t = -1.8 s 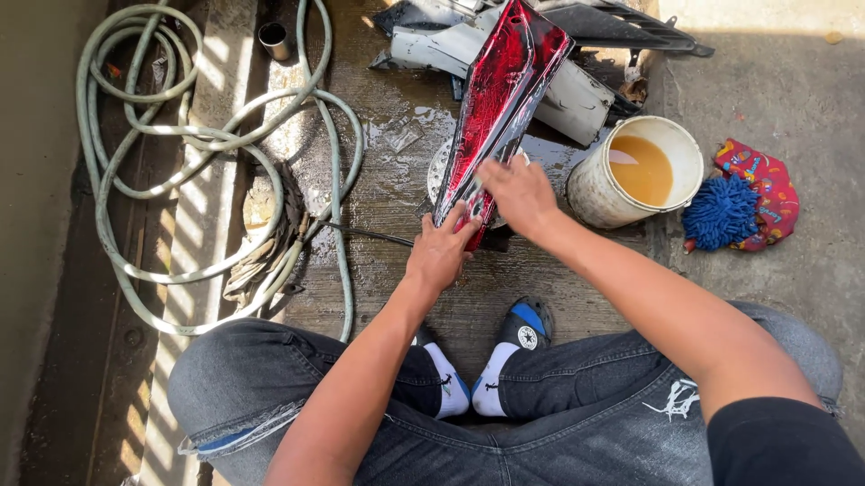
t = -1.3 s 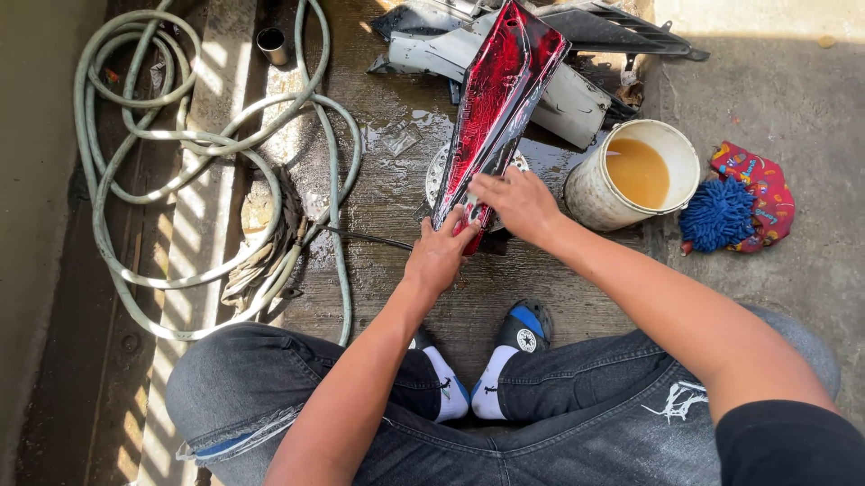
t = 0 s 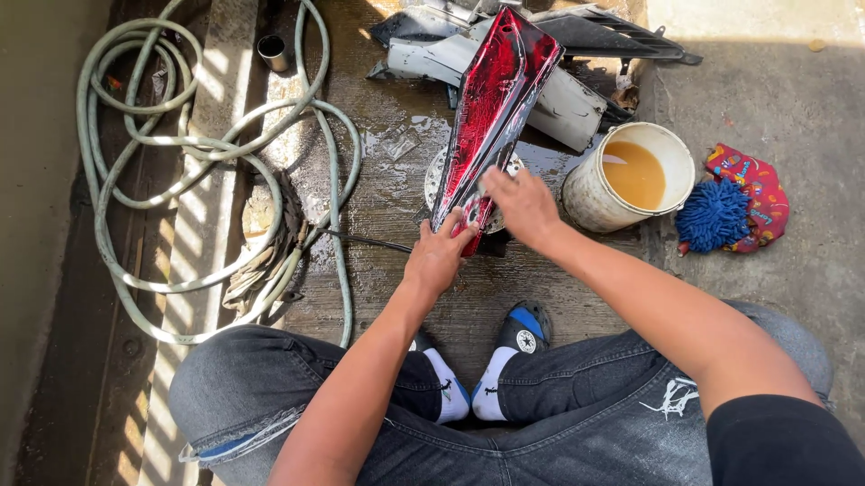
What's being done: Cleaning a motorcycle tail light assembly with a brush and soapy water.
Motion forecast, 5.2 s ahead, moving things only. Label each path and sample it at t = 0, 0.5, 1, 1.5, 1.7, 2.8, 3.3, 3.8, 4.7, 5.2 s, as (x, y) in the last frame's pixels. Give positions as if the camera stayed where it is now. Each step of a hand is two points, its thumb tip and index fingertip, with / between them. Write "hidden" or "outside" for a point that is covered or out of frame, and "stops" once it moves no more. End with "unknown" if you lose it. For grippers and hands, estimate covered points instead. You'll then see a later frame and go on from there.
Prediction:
red tail light assembly: (491, 124) (489, 123) (494, 120) (500, 133) (496, 130) (490, 122) (495, 134) (502, 135) stops
small red-handled brush: hidden hidden hidden (648, 140) (665, 162) hidden hidden hidden (633, 264) (609, 318)
left hand: (460, 261)/(472, 228) (461, 262)/(472, 229) (461, 260)/(474, 227) (483, 260)/(474, 229) (476, 251)/(469, 214) (481, 217)/(456, 179) (484, 205)/(455, 169) (480, 208)/(451, 171) (401, 165)/(379, 139) (314, 242)/(304, 246)
right hand: (504, 188)/(487, 181) (494, 204)/(467, 194) (494, 180)/(471, 176) (646, 151)/(639, 125) (675, 165)/(663, 148) (611, 204)/(602, 200) (588, 228)/(594, 221) (627, 224)/(624, 222) (648, 274)/(634, 257) unknown

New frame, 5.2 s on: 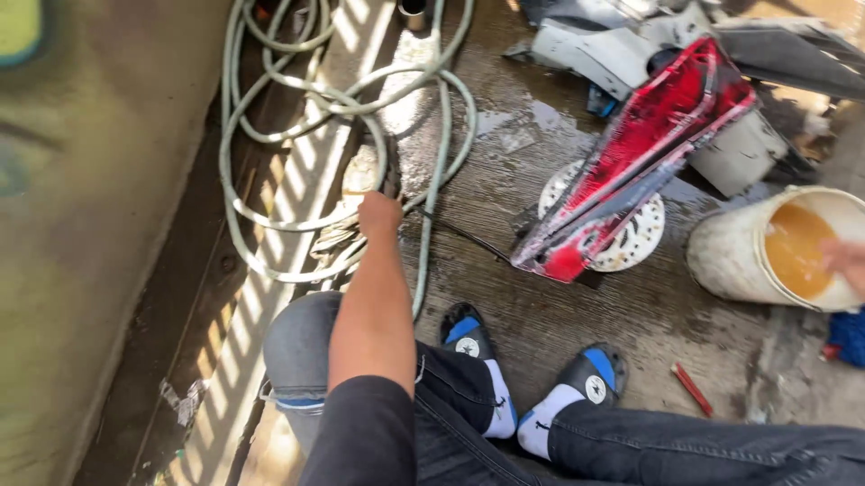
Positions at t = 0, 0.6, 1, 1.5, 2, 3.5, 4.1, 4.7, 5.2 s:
pale green garden hose: (338, 108) (348, 95) (356, 100) (350, 95) (345, 106) (347, 114) (370, 102) stops
left hand: (394, 205)/(384, 205) (425, 177)/(414, 184) (536, 206)/(525, 205) (567, 247)/(554, 249) (541, 264)/(522, 261) (525, 232)/(513, 218) (568, 157)/(560, 148) (645, 63)/(635, 59) (678, 68)/(675, 69)

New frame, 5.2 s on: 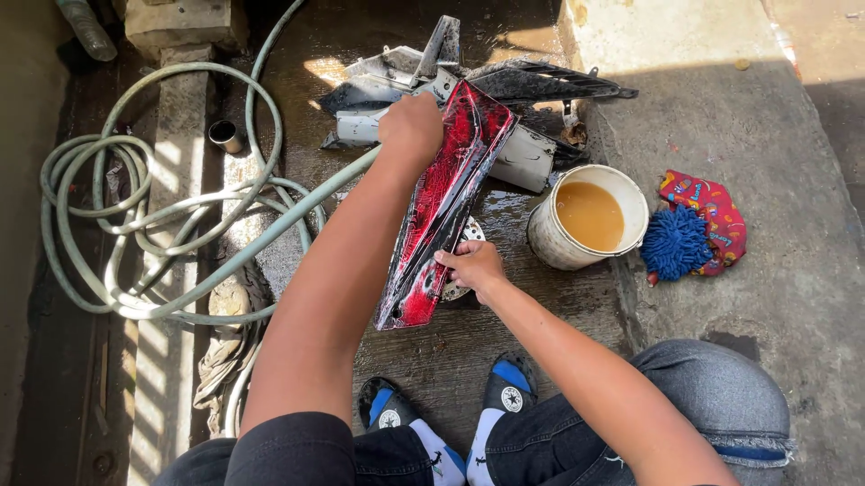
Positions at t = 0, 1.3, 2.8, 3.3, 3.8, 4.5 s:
pale green garden hose: (176, 236) (152, 245) (143, 248) (167, 240) stops
left hand: (422, 120)/(424, 120) (372, 204)/(380, 211) (377, 236)/(378, 240) (419, 146)/(421, 146) (424, 119)/(427, 120) (394, 175)/(390, 173)

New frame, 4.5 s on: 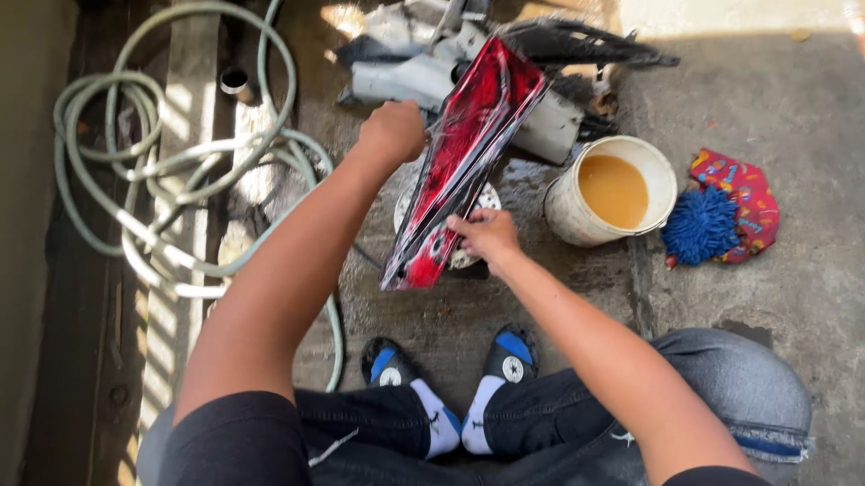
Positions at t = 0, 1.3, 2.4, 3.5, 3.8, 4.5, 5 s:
pale green garden hose: (182, 189) (160, 206) (195, 189) (146, 207) (146, 212) (173, 202) (182, 195)
left hand: (407, 137)/(404, 135) (391, 244)/(377, 237) (442, 102)/(431, 98) (363, 269)/(352, 276) (365, 282)/(354, 284) (448, 152)/(438, 146) (434, 139)/(427, 138)

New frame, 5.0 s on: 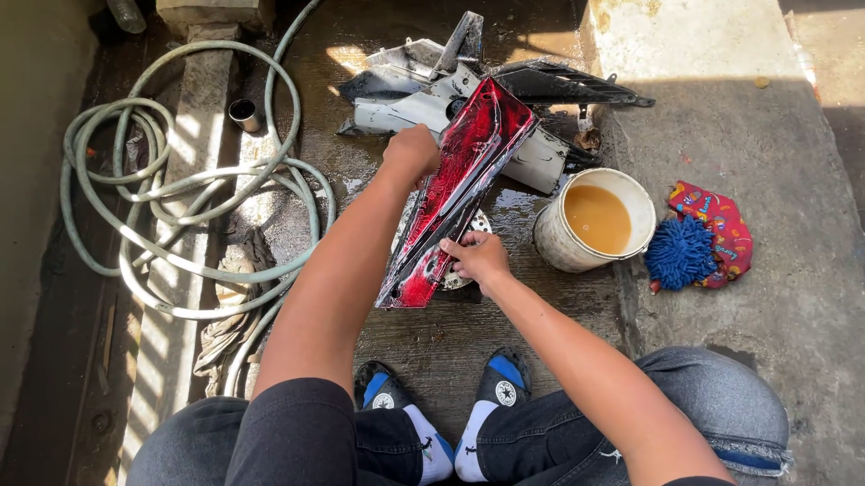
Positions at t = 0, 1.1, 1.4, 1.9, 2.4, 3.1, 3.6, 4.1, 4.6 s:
pale green garden hose: (192, 209) (192, 212) (195, 213) (196, 212) (192, 215) (163, 227) (148, 232) (150, 235) (152, 226)
left hand: (430, 163)/(423, 162) (407, 176)/(406, 173) (430, 176)/(424, 184) (439, 188)/(432, 205) (451, 185)/(449, 178) (380, 281)/(375, 285) (364, 302)/(358, 305) (389, 260)/(385, 261) (405, 264)/(394, 262)
right hand: (446, 244)/(459, 248) (447, 243)/(460, 248) (448, 242)/(462, 247) (447, 243)/(460, 247) (447, 243)/(460, 247) (446, 232)/(462, 235) (449, 229)/(469, 229) (423, 216)/(434, 224) (404, 239)/(411, 243)

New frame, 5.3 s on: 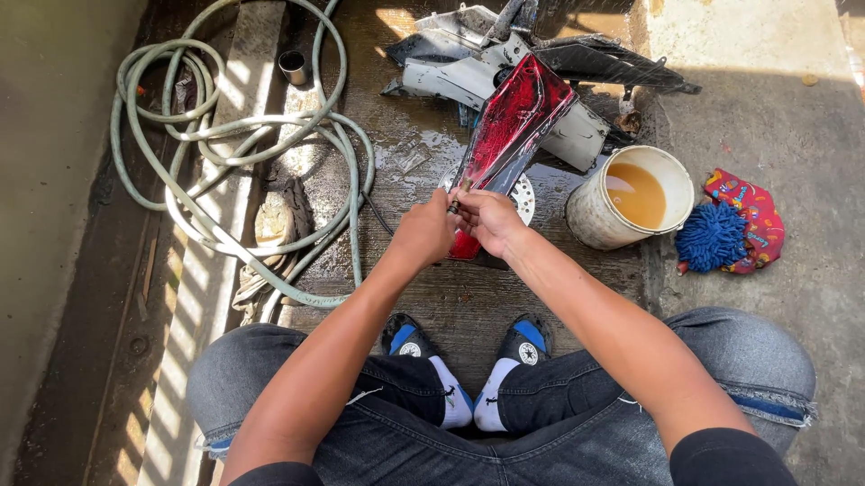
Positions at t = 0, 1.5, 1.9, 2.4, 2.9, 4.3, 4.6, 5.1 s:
red tail light assembly: (508, 146) (508, 146) (508, 146) (508, 146) (508, 146) (494, 135) (510, 145) (500, 138)
small red-handled brush: hidden (603, 341) (603, 341) (603, 341) (603, 341) (680, 199) (674, 183) (664, 157)
left hand: (457, 219)/(445, 214) (356, 209)/(345, 213) (335, 244)/(327, 246) (371, 141)/(358, 126) (415, 202)/(396, 159) (468, 247)/(453, 195) (476, 256)/(463, 204) (488, 256)/(463, 197)
right hand: (457, 192)/(456, 193) (524, 170)/(517, 169) (535, 164)/(526, 164) (553, 138)/(539, 148) (701, 211)/(695, 208) (665, 210)/(673, 202) (613, 224)/(616, 212) (658, 169)/(660, 154)

